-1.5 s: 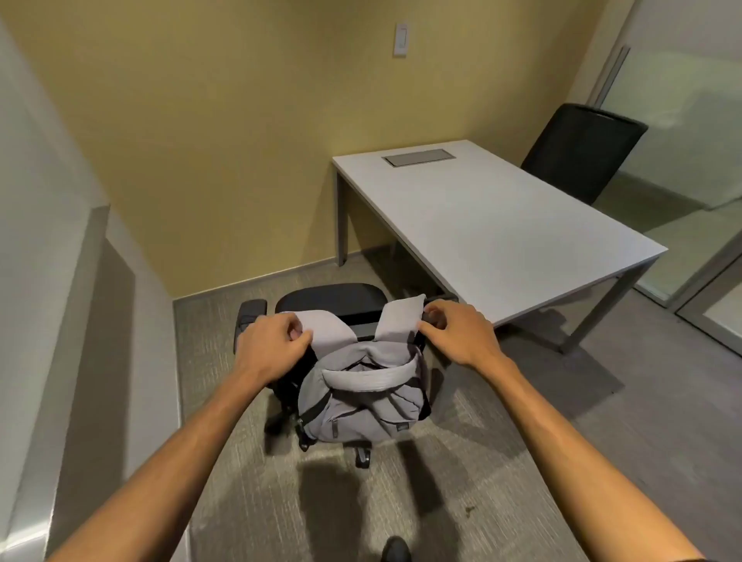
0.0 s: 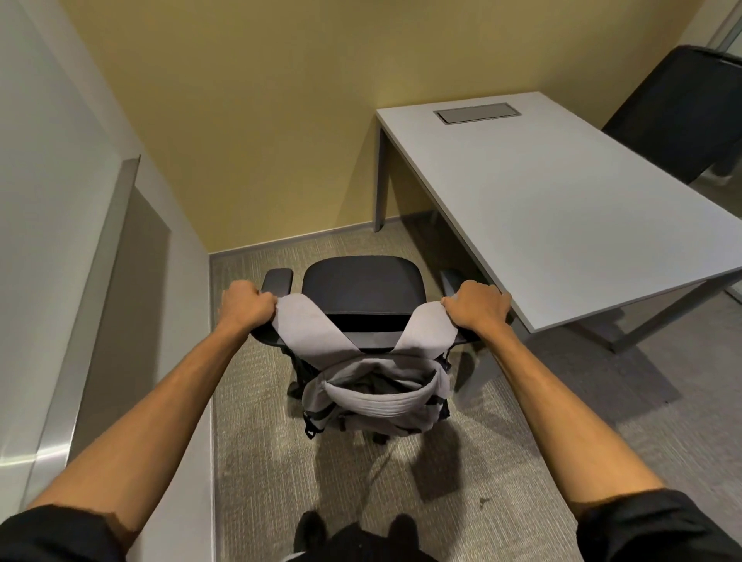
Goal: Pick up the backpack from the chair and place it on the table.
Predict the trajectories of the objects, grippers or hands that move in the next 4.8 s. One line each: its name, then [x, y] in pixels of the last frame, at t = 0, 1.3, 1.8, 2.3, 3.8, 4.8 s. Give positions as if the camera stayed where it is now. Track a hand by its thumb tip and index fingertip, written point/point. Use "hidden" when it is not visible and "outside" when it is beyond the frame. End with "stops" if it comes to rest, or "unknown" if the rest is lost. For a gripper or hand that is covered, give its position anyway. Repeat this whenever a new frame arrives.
gray backpack: [374, 390] [371, 403] [386, 406] [400, 407] [499, 416] [510, 384]
left hand: [266, 300]/[259, 308] [224, 354]/[222, 349] [231, 353]/[234, 352] [259, 364]/[261, 372] [483, 404]/[459, 331] [573, 246]/[575, 251]
right hand: [444, 293]/[459, 309] [455, 295]/[456, 308] [479, 288]/[476, 302] [510, 307]/[504, 320] [628, 291]/[644, 274] [573, 382]/[618, 321]

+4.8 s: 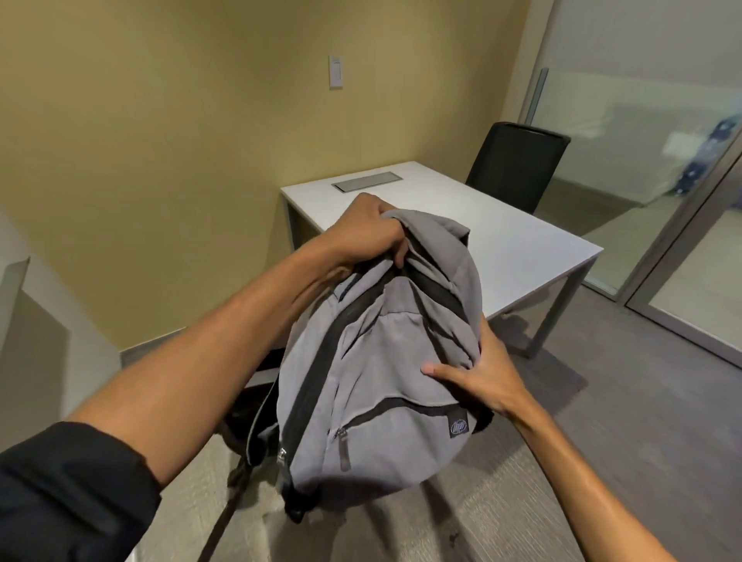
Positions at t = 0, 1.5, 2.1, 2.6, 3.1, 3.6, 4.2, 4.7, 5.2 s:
gray backpack: [380, 365] [401, 252] [350, 172] [282, 181] [268, 178] [270, 182] [265, 166] [283, 158] [310, 148]
left hand: [386, 252]/[394, 257] [317, 173]/[316, 191] [252, 87]/[248, 104] [197, 118]/[196, 127] [196, 134]/[199, 138] [215, 147]/[221, 150] [221, 135]/[222, 146] [249, 135]/[238, 143] [281, 127]/[272, 135]
right hand: [426, 353]/[447, 303] [463, 206]/[470, 217] [390, 108]/[405, 132] [292, 127]/[320, 146] [274, 140]/[301, 156] [275, 155]/[294, 168] [270, 143]/[282, 159] [294, 138]/[297, 147] [325, 124]/[330, 132]

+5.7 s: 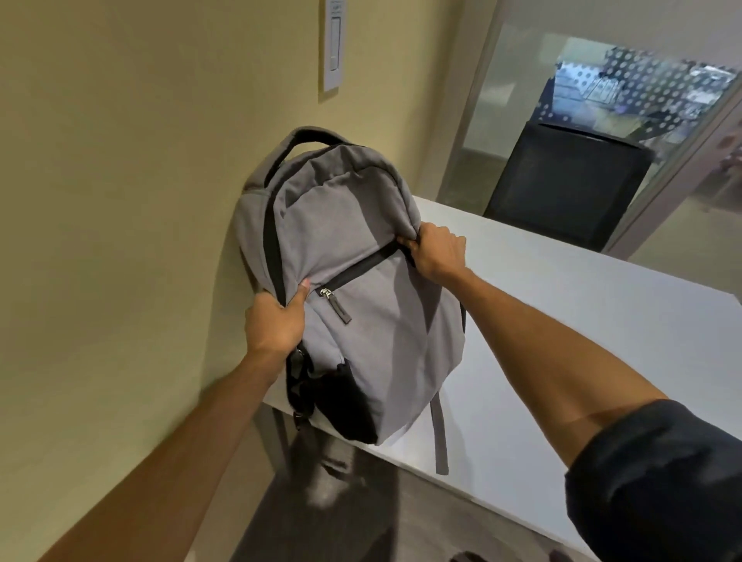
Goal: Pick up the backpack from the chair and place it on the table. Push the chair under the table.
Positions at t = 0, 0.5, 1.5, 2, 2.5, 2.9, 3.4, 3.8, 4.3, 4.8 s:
gray backpack: [357, 290] [345, 290] [345, 279] [344, 270] [383, 296] stops
left hand: [303, 278]/[281, 313] [310, 286]/[287, 322] [345, 346]/[318, 355] [340, 368]/[312, 365] outside/[534, 521] outside unknown
right hand: [403, 232]/[419, 241] [404, 253]/[424, 247] [402, 269]/[422, 246] [419, 309]/[431, 271] [656, 472]/[640, 412] outside unknown

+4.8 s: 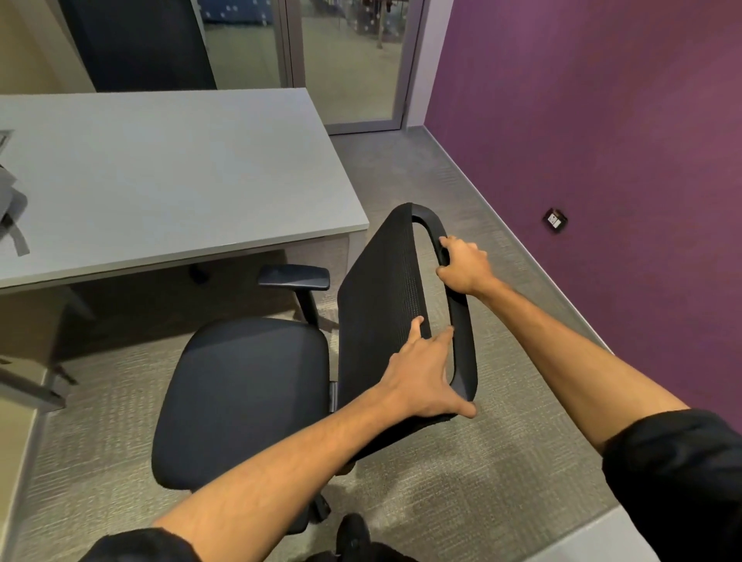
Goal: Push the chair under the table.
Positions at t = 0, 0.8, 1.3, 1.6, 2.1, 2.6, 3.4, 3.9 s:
black office chair: [319, 377] [259, 354] [224, 356] [205, 352] [178, 348] [134, 352] [84, 311] [90, 301]
left hand: [476, 415]/[447, 327] [358, 380]/[344, 326] [256, 407]/[275, 360] [180, 418]/[212, 363] [40, 360]/[19, 368] outside outside outside
right hand: [444, 268]/[441, 242] [377, 243]/[383, 242] [353, 237]/[353, 236] [321, 243]/[334, 225] [259, 243]/[281, 242] [228, 255]/[249, 254] [177, 233]/[184, 249] [180, 225]/[187, 244]

